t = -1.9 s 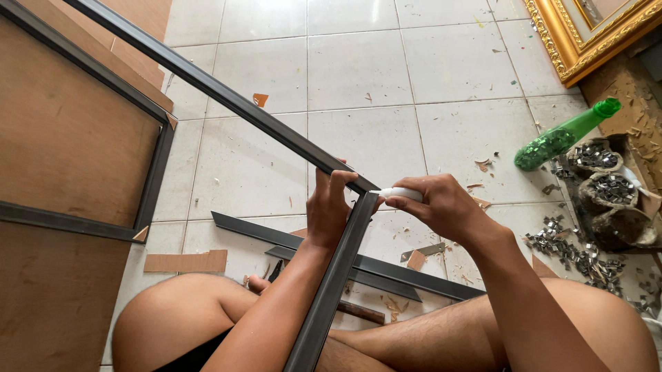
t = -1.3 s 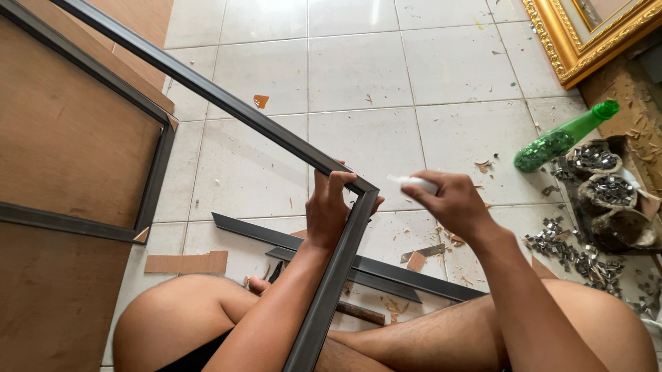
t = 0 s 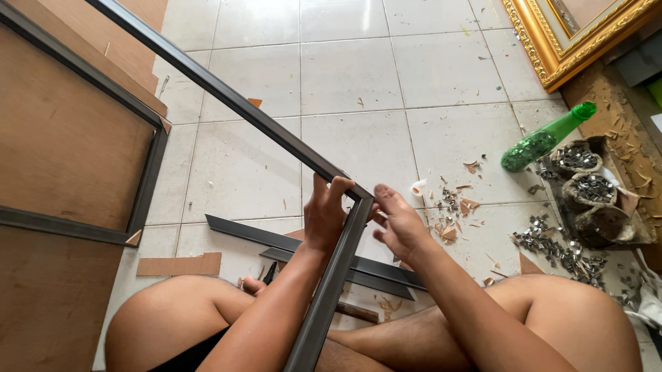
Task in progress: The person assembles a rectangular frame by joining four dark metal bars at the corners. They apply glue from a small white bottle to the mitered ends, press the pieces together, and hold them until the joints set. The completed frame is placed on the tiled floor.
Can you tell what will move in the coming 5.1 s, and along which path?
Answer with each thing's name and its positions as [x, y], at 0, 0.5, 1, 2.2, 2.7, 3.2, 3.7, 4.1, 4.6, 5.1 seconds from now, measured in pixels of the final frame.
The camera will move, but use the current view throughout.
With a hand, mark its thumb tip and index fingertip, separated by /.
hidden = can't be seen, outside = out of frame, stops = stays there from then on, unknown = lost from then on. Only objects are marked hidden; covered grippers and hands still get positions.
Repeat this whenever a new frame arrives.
L-shaped dark frame half: [271, 129] [254, 132] [302, 110] [288, 161] [290, 154] stops
long dark mitered bar: [364, 266] [364, 266] [364, 266] [364, 266] [364, 266] [338, 267] [364, 209] [302, 128] [292, 179] [299, 174]
left hand: [362, 205]/[353, 187] [344, 205]/[329, 185] [354, 175]/[331, 162] [329, 178]/[318, 179] [358, 222]/[355, 203] [355, 235]/[352, 230] [333, 213]/[324, 209] [328, 178]/[321, 155] [320, 196]/[304, 190] [319, 187]/[290, 186]
right hand: [377, 184]/[377, 187] [359, 226]/[365, 177] [425, 162]/[392, 168] [364, 223]/[351, 215] [374, 218]/[369, 212] [357, 270]/[359, 257] [391, 196]/[381, 188] [346, 221]/[346, 205] [367, 205]/[360, 202] [371, 207]/[360, 219]

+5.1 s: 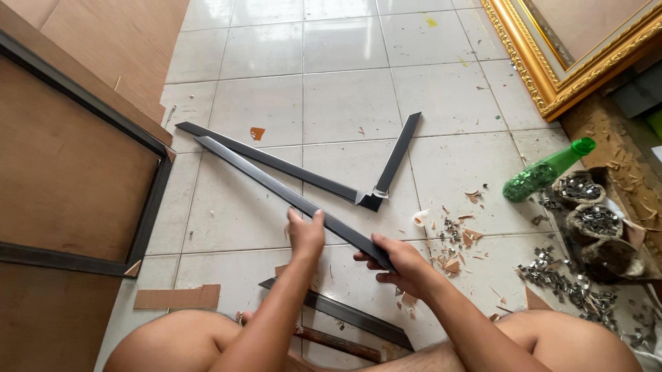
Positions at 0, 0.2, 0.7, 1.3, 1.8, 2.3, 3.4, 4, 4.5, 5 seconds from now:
long dark mitered bar: [300, 203] [296, 196] [294, 199] [295, 199] [295, 197] [286, 194] [276, 188] stops
short dark mitered bar: [341, 312] [341, 312] [341, 312] [341, 312] [341, 312] [341, 312] [366, 224] [325, 209] [342, 222] [383, 179]
left hand: [320, 214]/[291, 212] [380, 234]/[366, 228] [386, 259]/[384, 253] [387, 260]/[386, 255] [372, 237]/[364, 237] [345, 224]/[332, 228] [367, 225]/[349, 230] [331, 212]/[331, 205] [348, 222]/[346, 215] [368, 208]/[372, 199]
right hand: [372, 235]/[361, 247] [388, 219]/[366, 236] [397, 214]/[361, 229] [397, 214]/[362, 230] [400, 217]/[367, 227] [367, 250]/[367, 228] [366, 245]/[364, 230] [358, 275]/[354, 252] [360, 251]/[366, 235] [372, 238]/[373, 227]

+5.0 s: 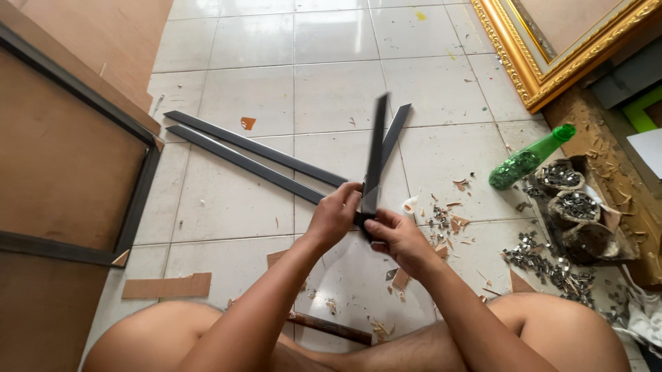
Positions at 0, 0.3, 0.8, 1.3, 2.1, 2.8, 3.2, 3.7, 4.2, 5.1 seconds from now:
short dark mitered bar: [373, 165] [398, 165] stops
left hand: [359, 194]/[362, 186] [362, 226]/[361, 210] [367, 232]/[366, 217] [367, 233]/[370, 218] [367, 233]/[368, 218] [367, 233]/[367, 218] [367, 234]/[368, 218] [367, 233]/[368, 217] [366, 232]/[370, 217] [368, 234]/[379, 223]
right hand: [362, 224]/[363, 214] [380, 216]/[387, 210] [382, 218]/[386, 236] [382, 218]/[383, 238] [380, 217]/[383, 239] [379, 222]/[377, 240] [380, 220]/[378, 240] [379, 219]/[380, 241] [378, 219]/[380, 240] [375, 230]/[381, 243]

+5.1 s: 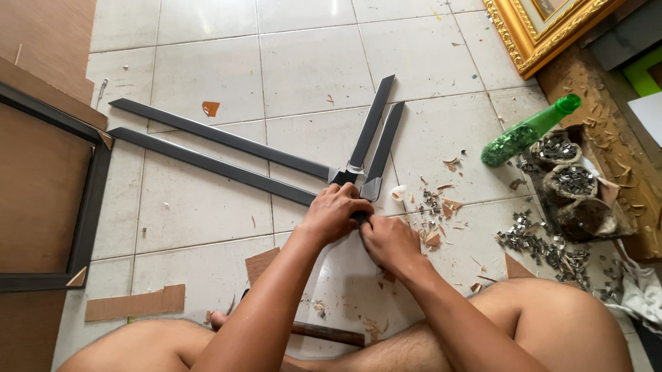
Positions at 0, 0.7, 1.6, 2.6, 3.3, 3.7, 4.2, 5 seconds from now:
small white glue bottle: [398, 193] [399, 200] [375, 245] [376, 242] [376, 242] [376, 242] [414, 203] [413, 181]
right hand: [363, 224]/[370, 235] [396, 203]/[401, 199] [374, 254]/[383, 256] [374, 250]/[383, 252] [374, 248]/[383, 252] [373, 247]/[383, 251] [410, 211]/[414, 204] [403, 199]/[411, 193]

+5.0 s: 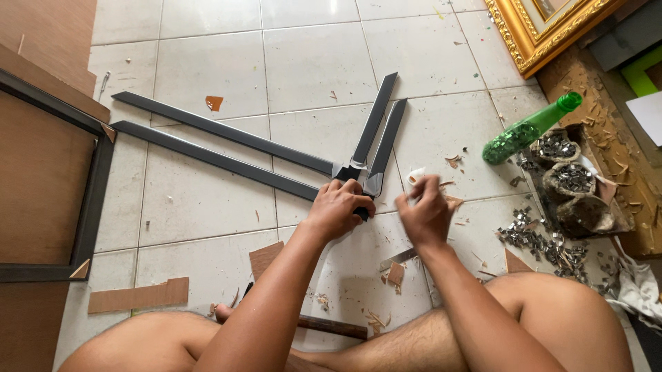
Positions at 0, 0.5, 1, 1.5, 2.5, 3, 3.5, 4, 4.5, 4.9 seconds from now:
long dark mitered bar: [239, 167] [239, 167] [238, 168] [240, 168] [244, 172] [243, 169] [238, 176] [235, 178] [234, 98] [258, 87]
short dark mitered bar: [384, 151] [384, 151] [385, 152] [389, 154] [390, 157] [392, 156] [386, 169] [385, 174] [446, 181] [457, 224]
left hand: [361, 222]/[368, 216] [359, 221]/[368, 213] [363, 222]/[367, 218] [367, 222]/[367, 216] [355, 221]/[356, 204] [357, 217]/[359, 185] [317, 222]/[306, 221] [323, 211]/[303, 205] [326, 216]/[296, 182] [338, 240]/[323, 181]
right hand: [406, 195]/[414, 189] [364, 220]/[377, 215] [386, 219]/[382, 209] [386, 218]/[380, 210] [391, 200]/[382, 209] [378, 197]/[371, 204] [366, 205]/[361, 213] [357, 214]/[356, 221] [346, 229]/[356, 225] [360, 218]/[339, 213]

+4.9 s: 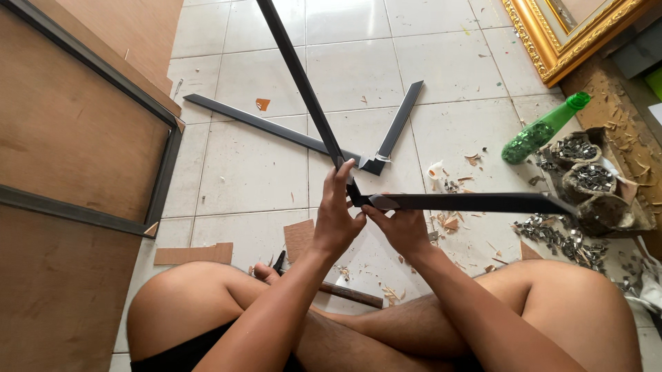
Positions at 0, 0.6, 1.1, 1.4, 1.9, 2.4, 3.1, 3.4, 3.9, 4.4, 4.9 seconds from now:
small white glue bottle: [435, 170] [435, 170] [435, 170] [435, 170] [404, 181] [385, 200] stops
long dark mitered bar: [302, 83] [303, 88] [310, 87] [317, 80] [330, 84] [341, 84] [332, 86] [334, 87] [331, 87] stops
short dark mitered bar: [465, 203] [446, 255] [440, 256] [427, 260] [424, 268] [412, 275] [405, 280] [405, 280] [408, 280] stops
left hand: [359, 213]/[349, 158] [354, 205]/[358, 178] [348, 200]/[355, 179] [344, 200]/[354, 180] [344, 201]/[356, 183] [350, 201]/[361, 185] stops
right hand: [380, 200]/[362, 192] [356, 209]/[355, 195] [372, 219]/[364, 192] [435, 183]/[459, 163] [394, 187]/[395, 187] [374, 210]/[377, 204] [374, 209]/[375, 205] [374, 209]/[375, 204] [373, 205]/[377, 205] stops

